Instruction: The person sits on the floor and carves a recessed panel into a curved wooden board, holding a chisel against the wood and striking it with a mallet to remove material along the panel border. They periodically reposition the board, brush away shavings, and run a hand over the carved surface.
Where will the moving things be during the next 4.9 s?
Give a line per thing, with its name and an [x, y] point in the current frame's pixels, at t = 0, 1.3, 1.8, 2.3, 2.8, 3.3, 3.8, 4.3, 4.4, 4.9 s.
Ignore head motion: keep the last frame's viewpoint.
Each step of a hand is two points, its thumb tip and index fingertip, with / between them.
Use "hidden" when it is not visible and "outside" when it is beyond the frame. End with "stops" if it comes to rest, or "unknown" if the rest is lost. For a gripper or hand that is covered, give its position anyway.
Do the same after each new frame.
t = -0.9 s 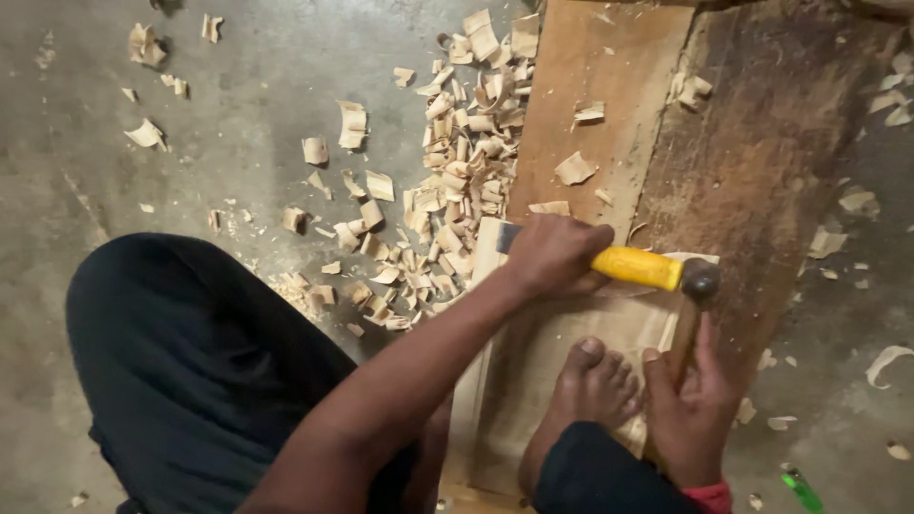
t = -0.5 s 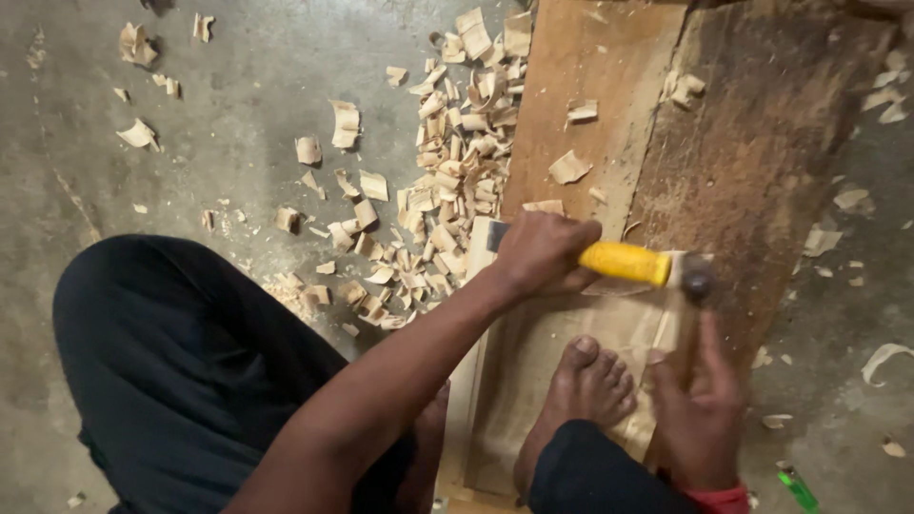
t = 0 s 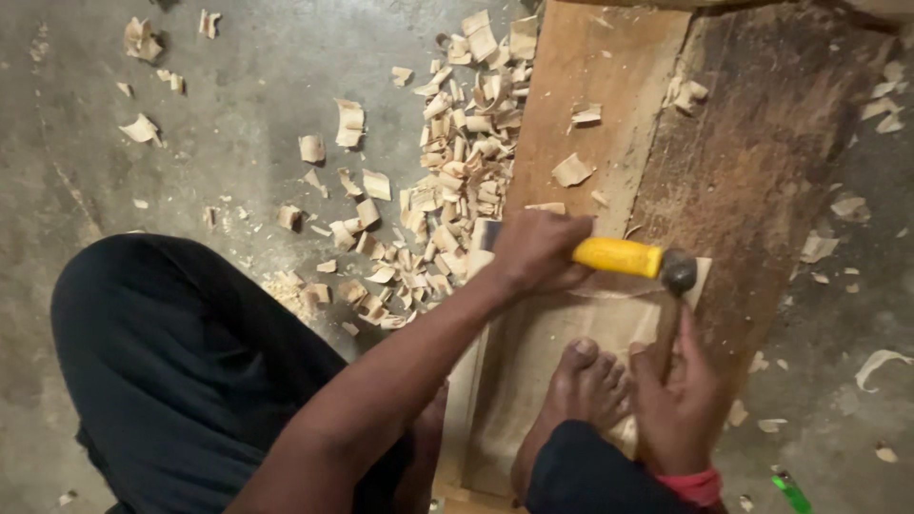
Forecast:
yellow-handled chisel: [577, 250] [523, 313] [585, 366] [611, 405] [637, 377] [723, 327] [717, 329] [633, 313] [680, 303] [845, 267]
wooden-handled hammer: [667, 331] [782, 355] [772, 376] [772, 382] [777, 400] stops
carved wooden panel board: [546, 357] [546, 357] [546, 357] [546, 357] [546, 357] [546, 357] [546, 357] [555, 392] [561, 383] [620, 296]
left hand: [589, 260]/[576, 242] [537, 311]/[530, 259] [596, 372]/[607, 348] [628, 418]/[627, 403] [653, 404]/[658, 382] [596, 232]/[622, 158] [639, 109]/[625, 24] [494, 289]/[427, 295] [532, 262]/[461, 252] [737, 170]/[695, 85]
right hand: [655, 345]/[698, 305] [758, 374]/[792, 360] [734, 408]/[789, 388] [724, 417]/[788, 387] [653, 438]/[672, 368] [682, 355]/[690, 342] [679, 358]/[691, 339] [628, 356]/[658, 329] [659, 343]/[687, 321] [794, 278]/[801, 282]

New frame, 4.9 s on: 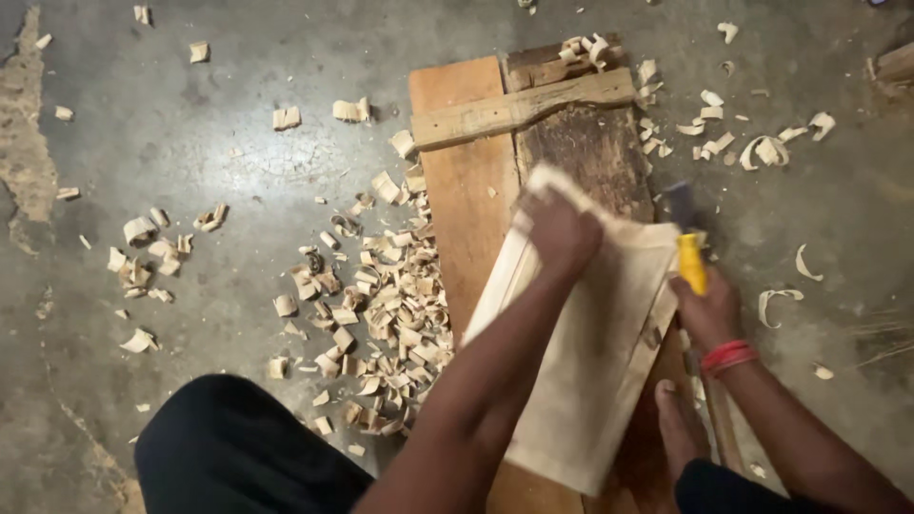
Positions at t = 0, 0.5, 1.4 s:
yellow-handled chisel: [687, 243] [631, 278] [645, 356]
carved wooden panel board: [574, 331] [512, 205] [544, 210]
left hand: [586, 208]/[535, 169] [584, 186]/[587, 128] [559, 308]/[525, 225]
right hand: [663, 263]/[671, 264] [627, 305]/[616, 300] [638, 385]/[647, 352]

